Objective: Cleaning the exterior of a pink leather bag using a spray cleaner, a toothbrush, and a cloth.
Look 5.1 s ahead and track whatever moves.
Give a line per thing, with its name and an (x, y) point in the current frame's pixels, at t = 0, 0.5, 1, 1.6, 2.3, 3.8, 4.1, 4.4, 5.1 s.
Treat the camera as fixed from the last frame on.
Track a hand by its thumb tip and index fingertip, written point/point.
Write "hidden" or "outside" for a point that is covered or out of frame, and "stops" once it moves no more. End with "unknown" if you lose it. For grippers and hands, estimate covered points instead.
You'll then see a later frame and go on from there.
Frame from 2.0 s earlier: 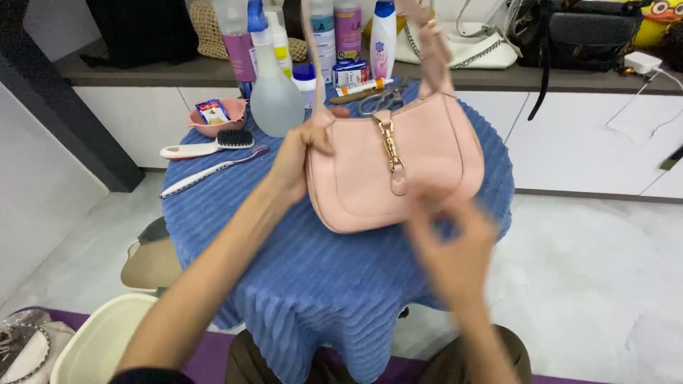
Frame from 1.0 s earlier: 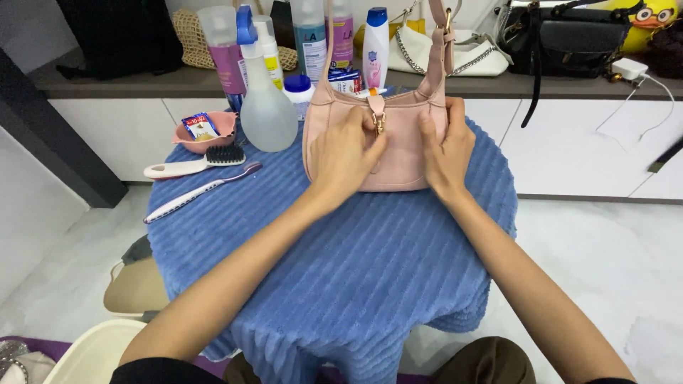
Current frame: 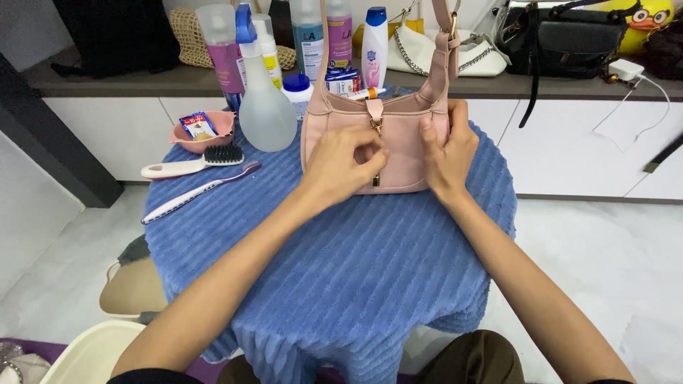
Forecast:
pink leather handbag: (376, 146) (377, 147) (379, 153) (376, 153) (388, 175) (422, 132) (427, 133) (440, 135) (392, 159)
translucent spray bottle with blue trigger: (265, 103) (265, 103) (265, 103) (265, 103) (265, 103) (265, 103) (265, 103) (271, 96) (182, 209)
left hand: (383, 158)/(380, 157) (373, 131)/(374, 128) (381, 70)/(378, 59) (372, 80)/(377, 76) (366, 149)/(376, 137) (188, 143)/(186, 126) (259, 67)/(236, 38) (276, 34)/(272, 29) (249, 115)/(260, 108)
right hand: (422, 119)/(436, 107) (419, 121)/(437, 106) (430, 127)/(441, 115) (437, 117)/(440, 117) (422, 121)/(434, 115) (475, 97)/(459, 94) (486, 103)/(464, 103) (503, 113)/(467, 120) (352, 92)/(382, 98)

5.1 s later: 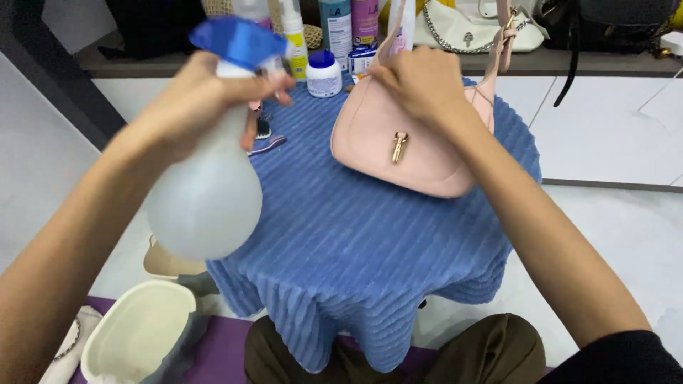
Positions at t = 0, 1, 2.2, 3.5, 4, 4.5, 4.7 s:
pink leather handbag: (411, 137) (379, 178) (387, 177) (377, 182) (388, 187) (380, 162) (381, 163)
translucent spray bottle with blue trigger: (211, 171) (226, 206) (280, 197) (204, 196) (278, 84) (283, 79) (289, 84)
left hand: (272, 84)/(283, 80) (324, 142)/(307, 155) (394, 142)/(371, 144) (253, 102)/(250, 87) (280, 4)/outside (295, 33)/(275, 16) (267, 85)/(255, 66)
right hand: (373, 68)/(402, 74) (383, 96)/(377, 108) (437, 88)/(428, 122) (408, 88)/(401, 139) (399, 102)/(378, 126) (462, 151)/(447, 152) (457, 145)/(422, 143)

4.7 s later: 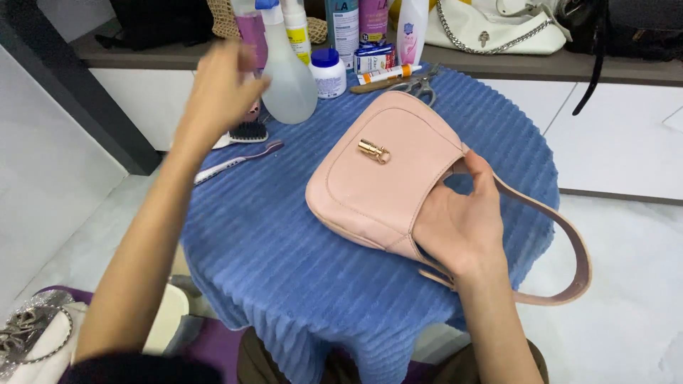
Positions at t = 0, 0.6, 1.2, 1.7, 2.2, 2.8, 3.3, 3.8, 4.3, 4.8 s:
pink leather handbag: (384, 173) (379, 174) (386, 166) (393, 170) (396, 169) (402, 168) (398, 167) (393, 168) stops
purple and white toothbrush: (233, 162) (225, 164) (327, 255) (328, 250) (341, 247) (305, 236) (333, 273) (389, 217) (322, 199) (342, 244)
left hand: (263, 81)/(250, 60) (202, 184)/(190, 172) (284, 284)/(286, 263) (293, 295)/(300, 257) (305, 292)/(318, 257) (277, 275)/(283, 235) (297, 298)/(310, 267) (349, 232)/(362, 201) (285, 224)/(290, 195) (299, 278)/(316, 241)
right hand: (470, 156)/(430, 152) (454, 173)/(413, 167) (457, 182)/(412, 167) (468, 185)/(422, 171) (473, 185)/(422, 173) (464, 185)/(423, 170) (466, 188)/(428, 172) (459, 186)/(421, 175) stops

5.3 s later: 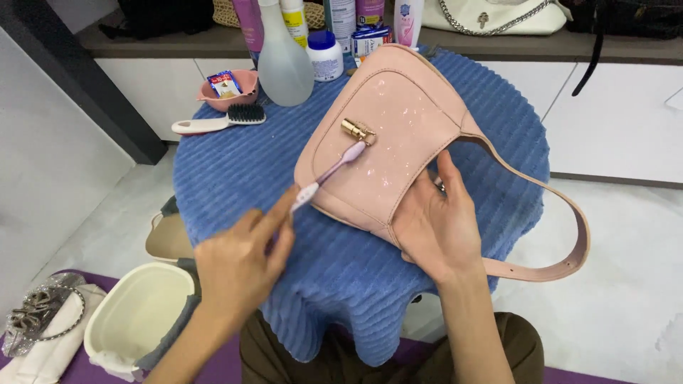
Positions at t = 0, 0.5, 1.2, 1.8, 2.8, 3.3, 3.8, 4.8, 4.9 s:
purple and white toothbrush: (312, 189) (364, 198) (355, 142) (347, 140) (300, 112) (264, 148) (304, 170) (364, 162) (369, 156)
left hand: (281, 221)/(290, 183) (330, 220)/(345, 188) (335, 182)/(334, 170) (323, 178)/(323, 164) (267, 121)/(285, 110) (221, 155)/(250, 140) (265, 189)/(279, 177) (320, 185)/(343, 152) (325, 180)/(351, 144)
right hand: (446, 157)/(388, 144) (451, 159)/(377, 146) (458, 158)/(392, 132) (459, 158)/(395, 133) (458, 157)/(398, 134) (452, 163)/(392, 139) (458, 160)/(406, 137) (451, 161)/(389, 140) (449, 161)/(388, 143)

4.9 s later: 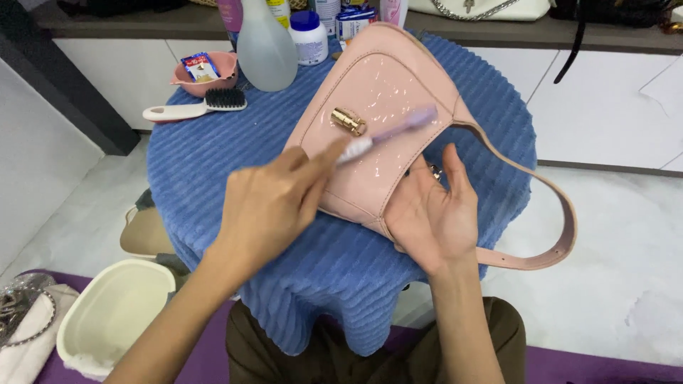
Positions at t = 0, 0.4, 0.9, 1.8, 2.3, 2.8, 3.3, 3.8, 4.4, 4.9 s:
pink leather handbag: (370, 123) (373, 125) (370, 134) (369, 142) (364, 135) (429, 115) (421, 114) (392, 133) (383, 148) (375, 154)
purple and white toothbrush: (363, 144) (308, 216) (309, 230) (306, 241) (285, 209) (306, 224) (327, 234) (315, 239) (315, 242) (298, 236)
left hand: (317, 170)/(344, 131) (266, 238)/(289, 208) (265, 255)/(286, 226) (266, 267)/(283, 235) (254, 240)/(262, 211) (271, 251)/(283, 219) (294, 255)/(305, 229) (277, 256)/(293, 233) (276, 259)/(294, 236) (264, 254)/(279, 233)
right hand: (447, 149)/(383, 129) (454, 149)/(392, 127) (446, 146)/(401, 136) (411, 208)/(379, 161) (399, 209)/(390, 132) (394, 224)/(420, 143) (385, 233)/(411, 155) (400, 235)/(397, 155) (403, 229)/(390, 177) (396, 231)/(384, 178)

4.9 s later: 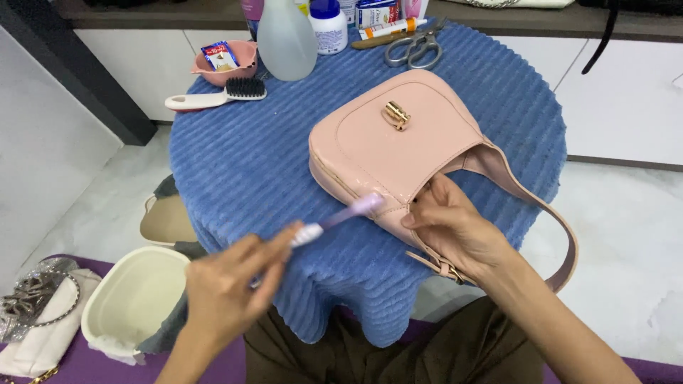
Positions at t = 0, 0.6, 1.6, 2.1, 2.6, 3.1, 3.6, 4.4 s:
pink leather handbag: (393, 147) (401, 136) (368, 125) (371, 124) (371, 122) (375, 128) (375, 124) (372, 132)
purple and white toothbrush: (314, 230) (316, 223) (314, 218) (279, 218) (288, 198) (262, 223) (253, 231) (249, 228)
left hand: (280, 247)/(294, 227) (280, 255)/(296, 225) (262, 226)/(289, 214) (231, 238)/(257, 211) (249, 224)/(264, 195) (235, 252)/(241, 224) (229, 257)/(233, 234) (225, 247)/(229, 227)
right hand: (414, 226)/(402, 172) (414, 238)/(402, 159) (420, 233)/(388, 141) (423, 225)/(393, 139) (417, 228)/(387, 149) (420, 221)/(392, 156) (423, 218)/(394, 148) (429, 223)/(395, 153)

